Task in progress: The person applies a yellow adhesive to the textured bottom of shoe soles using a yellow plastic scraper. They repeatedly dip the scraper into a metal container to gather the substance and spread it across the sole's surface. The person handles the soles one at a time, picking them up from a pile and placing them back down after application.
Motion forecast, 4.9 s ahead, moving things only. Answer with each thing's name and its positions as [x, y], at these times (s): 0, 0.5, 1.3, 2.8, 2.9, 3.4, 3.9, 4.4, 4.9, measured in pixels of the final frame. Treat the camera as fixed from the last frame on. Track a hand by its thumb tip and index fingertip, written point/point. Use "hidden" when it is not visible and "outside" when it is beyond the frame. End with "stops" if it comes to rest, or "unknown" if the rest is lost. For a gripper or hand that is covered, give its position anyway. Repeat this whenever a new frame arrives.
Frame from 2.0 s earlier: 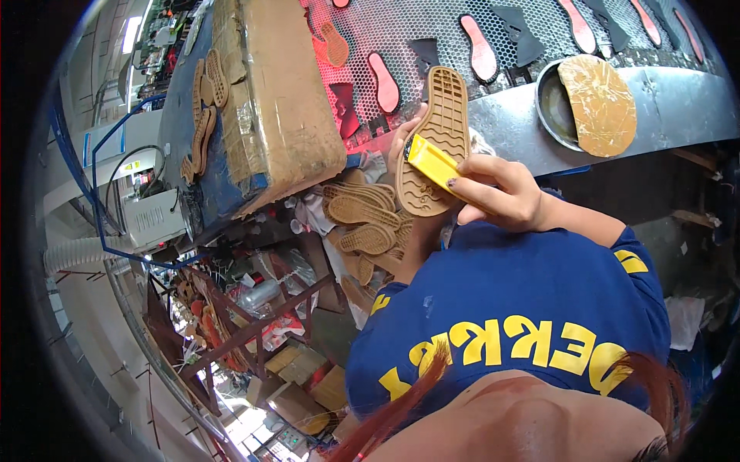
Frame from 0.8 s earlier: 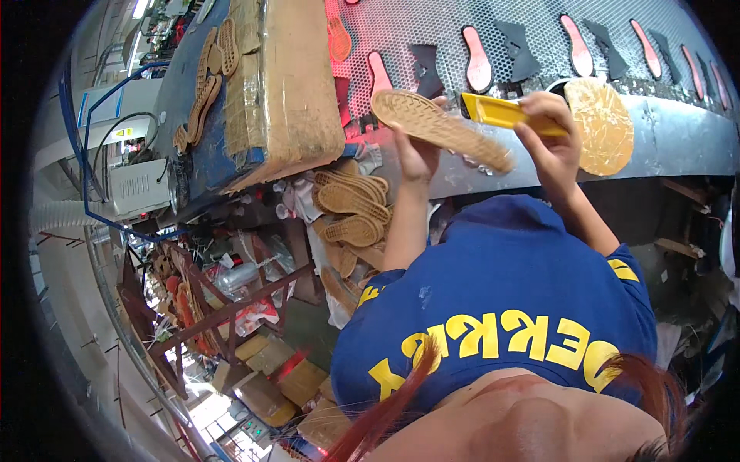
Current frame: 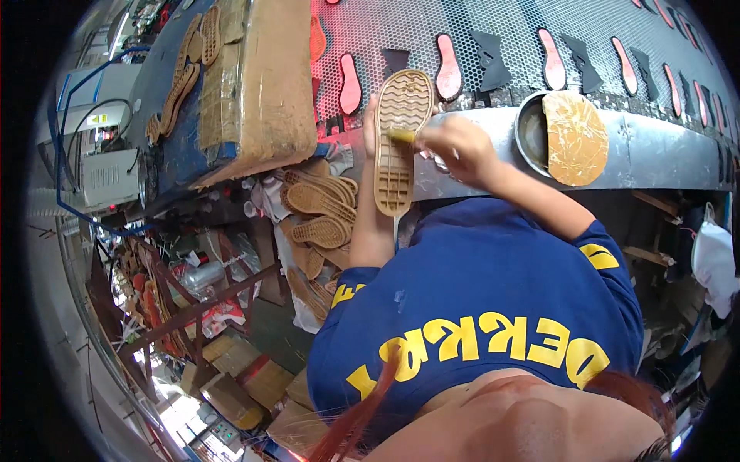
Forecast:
yellow plastic glue brush: [405, 136] [391, 167] [509, 102] [539, 139] [542, 141] [535, 136] [501, 101] [497, 93] [469, 115]
tan rubber shoe sole: [400, 141] [393, 138] [338, 33] stops
tan rubber shoe sole: hidden hidden hidden [392, 153] [399, 144] [414, 138] [449, 132] [457, 141] [449, 139]
left hand: [368, 94]/[415, 83] [370, 101]/[413, 92] [371, 64]/[369, 68] [393, 168]/[397, 150] [393, 165]/[409, 146] [399, 155]/[420, 140] [410, 155]/[448, 135] [414, 168]/[456, 147] [404, 160]/[449, 142]
right hand: [433, 143]/[422, 135] [416, 163]/[404, 155] [522, 102]/[522, 95] [541, 149]/[541, 140] [541, 149]/[540, 140] [546, 138]/[543, 132] [517, 116]/[520, 100] [506, 110]/[517, 95] [482, 135]/[491, 119]

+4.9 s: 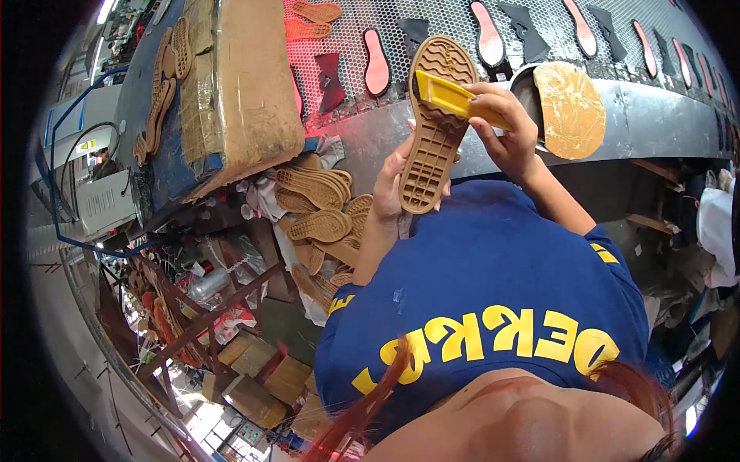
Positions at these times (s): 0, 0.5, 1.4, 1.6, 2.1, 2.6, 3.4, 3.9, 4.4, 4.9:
yellow plastic glue brush: [453, 98] [446, 130] [447, 166] [449, 166] [495, 117] [539, 111] [531, 95] [484, 110] [457, 124] [465, 119]
tan rubber shoe sole: [436, 125] [427, 117] [429, 112] [438, 113] [456, 117] [383, 127] [390, 141] [388, 153] [396, 150] [399, 153]
left hand: [390, 152]/[437, 127] [375, 132]/[430, 117] [362, 110]/[429, 103] [366, 107]/[434, 103] [382, 104]/[457, 107] [415, 132]/[375, 88] [409, 146]/[382, 98] [429, 156]/[419, 112] [434, 145]/[420, 99] [433, 148]/[424, 103]
right hand: [470, 117]/[477, 100] [461, 153]/[467, 133] [467, 178]/[466, 160] [475, 173]/[470, 157] [535, 110]/[524, 103] [539, 115]/[540, 111] [566, 100]/[550, 91] [492, 140]/[497, 116] [471, 157]/[476, 131] [475, 153]/[484, 128]

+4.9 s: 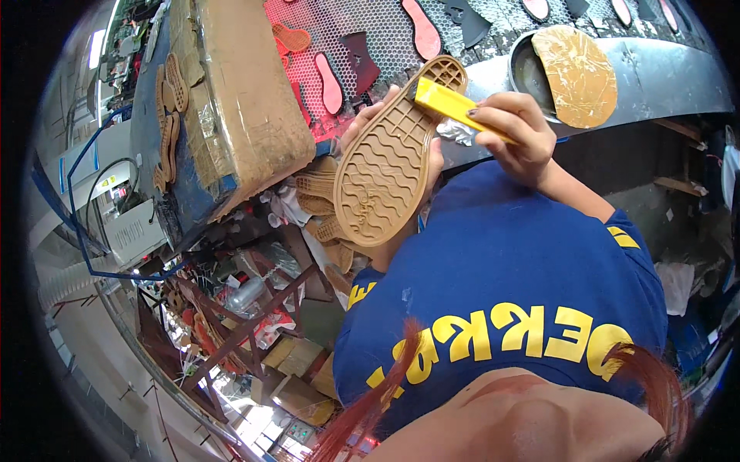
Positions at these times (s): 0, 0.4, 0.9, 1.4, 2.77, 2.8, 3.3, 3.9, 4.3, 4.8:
yellow plastic glue brush: [454, 106] [413, 143] [412, 153] [410, 163] [417, 88] [425, 67] [412, 122] [410, 116] [489, 78] [508, 79]
tan rubber shoe sole: [395, 150] [403, 135] [415, 130] [435, 129] [406, 136] [409, 138] [406, 129] [396, 121] [384, 104] [279, 55]
left hand: [431, 139]/[412, 95] [374, 117]/[377, 91] [399, 108]/[406, 84] [405, 122]/[431, 88] [363, 105]/[429, 89] [367, 107]/[435, 94] [361, 95]/[411, 73] [368, 92]/[412, 72] [370, 82]/[399, 68] [360, 106]/[362, 103]
right hand: [471, 141]/[476, 112] [441, 195]/[438, 152] [445, 210]/[440, 169] [447, 209]/[440, 179] [452, 89]/[434, 79] [456, 74]/[439, 63] [442, 126]/[428, 123] [427, 111]/[417, 103] [500, 73]/[495, 67] [521, 73]/[515, 65]

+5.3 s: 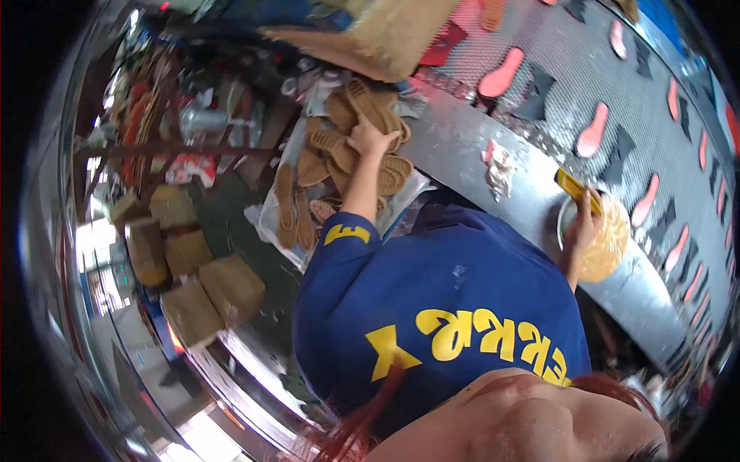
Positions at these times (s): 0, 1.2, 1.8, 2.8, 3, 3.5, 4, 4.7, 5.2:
yellow plastic glue brush: [576, 191] [570, 220] [608, 188] [586, 168] [569, 173] [530, 191] [527, 202] [577, 208] [571, 215]
tan rubber shoe sole: [372, 112] [454, 131] [538, 159] [566, 179] [563, 173] [539, 152] [535, 162] [554, 189] [511, 112]
left hand: [398, 135]/[361, 114] [457, 137]/[452, 133] [513, 120]/[544, 152] [537, 137]/[565, 167] [528, 125]/[562, 161] [507, 102]/[550, 136] [518, 114]/[554, 150] [549, 162]/[562, 193] [522, 140]/[509, 75]
right hand: [587, 195]/[587, 186] [574, 224]/[576, 219] [619, 209]/[618, 199] [578, 185]/[590, 178] [565, 194]/[577, 184] [527, 217]/[539, 203] [534, 226]/[539, 212] [603, 223]/[595, 216] [566, 219]/[569, 213]

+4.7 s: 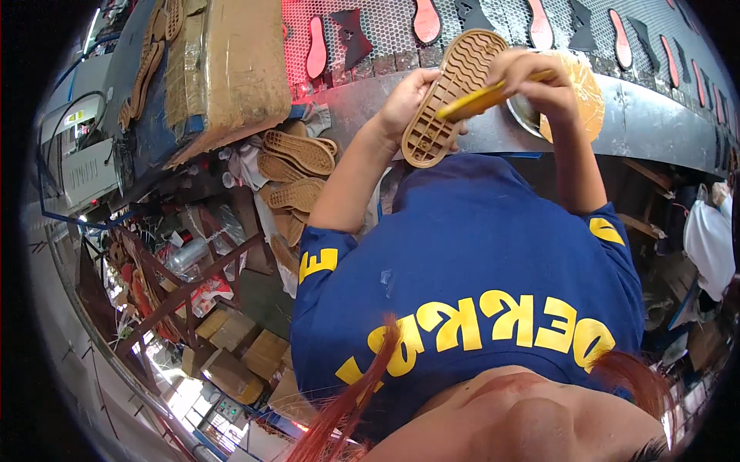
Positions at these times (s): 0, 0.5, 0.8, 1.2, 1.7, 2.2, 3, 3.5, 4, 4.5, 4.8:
yellow plastic glue brush: [483, 98] [523, 98] [518, 86] [530, 58] [474, 53] [441, 70] [393, 113] [391, 122] [463, 47] [398, 91] [393, 88]
tan rubber shoe sole: [452, 98] [349, 74] [365, 74] [373, 84] [386, 91] [395, 80] [396, 85] [416, 86] [361, 87] [387, 100] [386, 103]
left hand: [438, 76]/[476, 91] [391, 82]/[334, 43] [381, 103]/[330, 46] [385, 125]/[327, 60] [411, 147]/[378, 63] [430, 133]/[378, 48] [424, 85]/[377, 46] [445, 128]/[399, 49] [300, 69]/[356, 33] [349, 53]/[404, 43] [357, 51]/[408, 39]
right hand: [523, 89]/[509, 89] [521, 104]/[519, 97] [521, 94]/[521, 87] [548, 70]/[542, 60] [479, 77]/[486, 62] [446, 113]/[456, 85] [416, 177]/[415, 133] [430, 178]/[427, 139] [478, 64]/[483, 40] [433, 96]/[421, 85] [430, 93]/[413, 81]

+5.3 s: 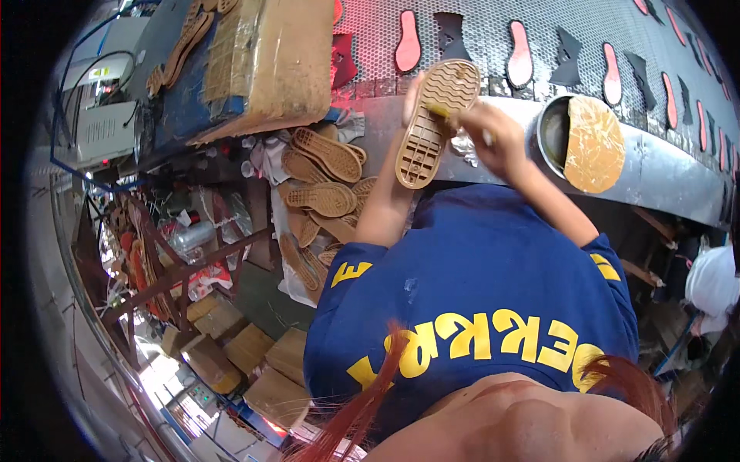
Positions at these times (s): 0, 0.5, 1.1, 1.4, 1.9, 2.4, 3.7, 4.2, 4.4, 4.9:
yellow plastic glue brush: [444, 113] [438, 136] [560, 99] [546, 124] [537, 112] [564, 144] [547, 93] [528, 90] [523, 93] [497, 118]
tan rubber shoe sole: [435, 122] [428, 117] outside outside stops
tan rubber shoe sole: [326, 155] [326, 155] [326, 155] [326, 155] [333, 146] [377, 128] [494, 124] [496, 126] [494, 124] [482, 122]
left hand: [415, 68]/[462, 72] [419, 74]/[463, 76] [342, 21]/[370, 9] [385, 122]/[366, 118] [365, 152]/[339, 161] [365, 125]/[356, 125] [449, 111]/[495, 128] [454, 116]/[496, 130] [449, 114]/[495, 129] [430, 105]/[486, 120]
right hand: [467, 126]/[452, 112] [454, 134]/[444, 122] [572, 100]/[570, 92] [557, 122]/[553, 114] [547, 109]/[543, 101] [563, 149]/[565, 144] [553, 100]/[554, 94] [527, 104]/[533, 95] [523, 107]/[528, 98] [501, 137]/[504, 124]

